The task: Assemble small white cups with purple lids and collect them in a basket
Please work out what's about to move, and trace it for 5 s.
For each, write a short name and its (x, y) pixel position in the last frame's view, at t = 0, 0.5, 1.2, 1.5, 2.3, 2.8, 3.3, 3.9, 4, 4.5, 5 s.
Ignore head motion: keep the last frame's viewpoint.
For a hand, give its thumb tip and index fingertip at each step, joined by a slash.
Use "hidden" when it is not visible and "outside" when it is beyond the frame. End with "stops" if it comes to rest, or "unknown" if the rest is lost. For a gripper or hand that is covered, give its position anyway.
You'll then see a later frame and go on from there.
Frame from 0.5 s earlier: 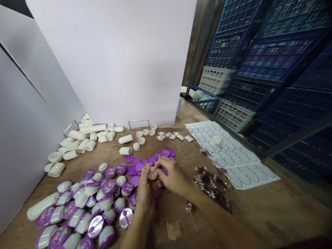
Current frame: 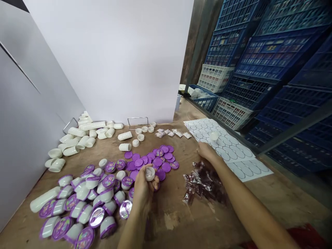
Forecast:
small white cup: (150, 174) (153, 176) (126, 179) (118, 187) (140, 182) (145, 174) (144, 172) (119, 175) (97, 179) hidden hidden
small white cup: (135, 142) (135, 142) (135, 142) (135, 142) (135, 142) (135, 142) (135, 142) (135, 142) (135, 142) (121, 157) (151, 174)
purple lid: hidden hidden hidden (129, 157) (141, 174) (147, 169) (146, 167) (121, 170) (99, 173) hidden hidden
dark red packet: (201, 149) (200, 150) (125, 178) (116, 188) hidden hidden hidden hidden hidden hidden hidden
left hand: (148, 163)/(151, 164) (149, 166)/(154, 167) (129, 173)/(132, 169) (123, 179)/(124, 176) (140, 174)/(136, 165) (142, 171)/(139, 168) (145, 170)/(142, 171) (125, 174)/(120, 166) (106, 177)/(99, 169) (115, 166)/(107, 157) (160, 173)/(155, 168)
right hand: (198, 148)/(196, 147) (201, 152)/(198, 152) (138, 167)/(130, 168) (126, 157)/(129, 151) (150, 178)/(137, 173) (148, 176)/(146, 168) (152, 173)/(146, 168) (139, 179)/(133, 165) (141, 162)/(135, 157) (124, 155)/(124, 151) (186, 134)/(184, 134)

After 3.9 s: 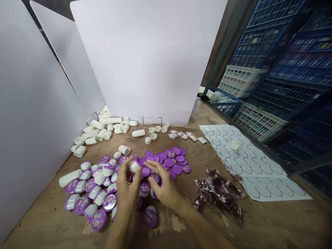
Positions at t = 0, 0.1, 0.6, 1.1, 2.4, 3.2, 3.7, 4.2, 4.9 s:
small white cup: (134, 167) (115, 166) hidden hidden hidden hidden hidden hidden hidden
small white cup: (148, 140) (148, 140) (135, 151) (163, 171) (167, 183) (147, 178) (153, 176) (156, 175) (161, 173)
purple lid: (135, 163) (116, 162) hidden hidden hidden hidden hidden hidden hidden
purple lid: hidden hidden hidden hidden (173, 153) (171, 153) (155, 174) (160, 172) (164, 171)
small white sachet: (202, 140) (202, 140) (202, 140) (202, 138) (168, 184) hidden hidden hidden hidden
dark red packet: hidden hidden hidden hidden (209, 169) (148, 177) hidden hidden hidden
left hand: (139, 166)/(135, 159) (122, 166)/(116, 158) (131, 158)/(124, 149) (172, 172)/(167, 167) (169, 184)/(168, 178) (151, 172)/(149, 172) (155, 170)/(157, 171) (155, 169)/(161, 166) (166, 173)/(162, 173)
right hand: (151, 174)/(147, 160) (154, 159)/(148, 153) (138, 149)/(138, 146) (203, 138)/(199, 138) (217, 168)/(213, 167) (172, 155)/(169, 152) (161, 178)/(151, 165) (164, 179)/(158, 163) (166, 176)/(161, 161)

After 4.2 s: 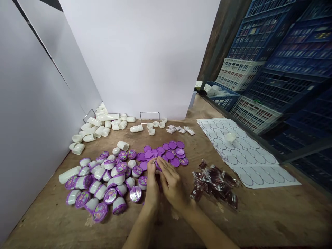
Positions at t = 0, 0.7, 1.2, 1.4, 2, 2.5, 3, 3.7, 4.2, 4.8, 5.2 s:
small white cup: (151, 131) (151, 131) (151, 131) (144, 132) (159, 164) (176, 179) (173, 181) (166, 175) (170, 177) (167, 170) (171, 164)
purple lid: hidden hidden hidden hidden hidden hidden hidden (180, 154) (170, 172) (168, 167) (172, 161)
small white sachet: (190, 131) (190, 131) (190, 131) (190, 131) (187, 128) (177, 179) hidden hidden hidden hidden hidden
dark red packet: hidden hidden hidden hidden hidden (203, 166) (189, 169) (165, 175) hidden hidden hidden
left hand: (153, 163)/(159, 160) (163, 166)/(159, 167) (106, 163)/(105, 157) (117, 155)/(114, 148) (154, 153)/(159, 155) (176, 169)/(177, 171) (171, 169)/(174, 164) (166, 172)/(168, 164) (168, 170)/(169, 160) (161, 162)/(162, 153) (171, 166)/(167, 161)
right hand: (162, 172)/(155, 157) (164, 169)/(158, 155) (152, 136)/(149, 131) (145, 139)/(143, 138) (185, 135)/(182, 136) (203, 160)/(202, 160) (174, 171)/(170, 176) (184, 155)/(184, 158) (173, 165)/(170, 168) (171, 175)/(163, 161) (174, 169)/(168, 158)

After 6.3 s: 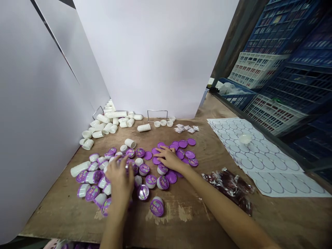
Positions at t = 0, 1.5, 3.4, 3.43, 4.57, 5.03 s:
small white cup: (170, 123) (167, 164) (180, 185) (180, 186) (175, 172) (180, 172)
left hand: (131, 163)/(131, 157) (166, 155)/(170, 154) (184, 175)/(187, 176) (184, 175)/(187, 176) unknown
right hand: (158, 159)/(152, 157) (196, 128)/(193, 127) (185, 181)/(180, 183) (185, 180)/(179, 183) (182, 178)/(174, 165) (187, 173)/(181, 165)

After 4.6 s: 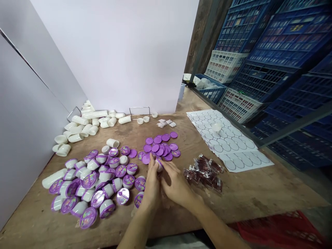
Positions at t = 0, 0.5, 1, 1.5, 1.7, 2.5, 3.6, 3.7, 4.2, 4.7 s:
small white cup: (158, 166) (163, 165) (136, 167) (88, 167) hidden hidden hidden hidden hidden hidden
small white cup: (146, 119) (146, 119) (146, 119) (143, 119) (137, 122) (162, 167) (160, 173) (155, 172) (130, 166) (144, 166)
purple lid: (160, 164) (164, 161) (137, 163) hidden hidden hidden hidden hidden hidden hidden
dark red packet: hidden hidden hidden hidden hidden hidden (160, 170) (155, 170) (132, 166) hidden
right hand: (162, 171)/(154, 159) (165, 165)/(160, 158) (142, 177)/(131, 165) (146, 122)/(142, 120) (141, 131)/(138, 130) (176, 127)/(177, 127) (161, 170)/(158, 172) (158, 167)/(154, 168) (150, 157)/(145, 156) (154, 171)/(143, 157)

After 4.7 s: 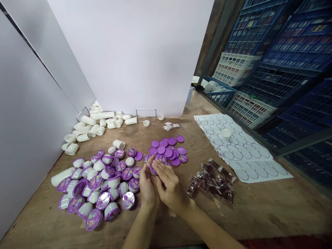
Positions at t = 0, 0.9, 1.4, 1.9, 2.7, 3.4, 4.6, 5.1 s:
small white cup: (152, 171) (162, 163) (162, 165) (106, 167) hidden hidden hidden hidden
small white cup: (146, 123) (146, 123) (146, 123) (146, 123) (141, 156) (161, 164) (141, 169) (151, 169)
purple lid: (153, 168) (164, 161) (164, 162) (112, 163) hidden hidden hidden hidden
left hand: (148, 163)/(154, 157) (166, 166)/(159, 162) (162, 165)/(160, 169) (116, 164)/(113, 158) (134, 147)/(136, 147) (164, 155)/(165, 156) (145, 163)/(145, 162) (152, 165)/(151, 154)
right hand: (162, 176)/(151, 162) (164, 167)/(160, 156) (161, 172)/(158, 155) (144, 162)/(138, 159) (146, 141)/(145, 136) (168, 157)/(165, 162) (153, 171)/(151, 166) (157, 171)/(149, 166)

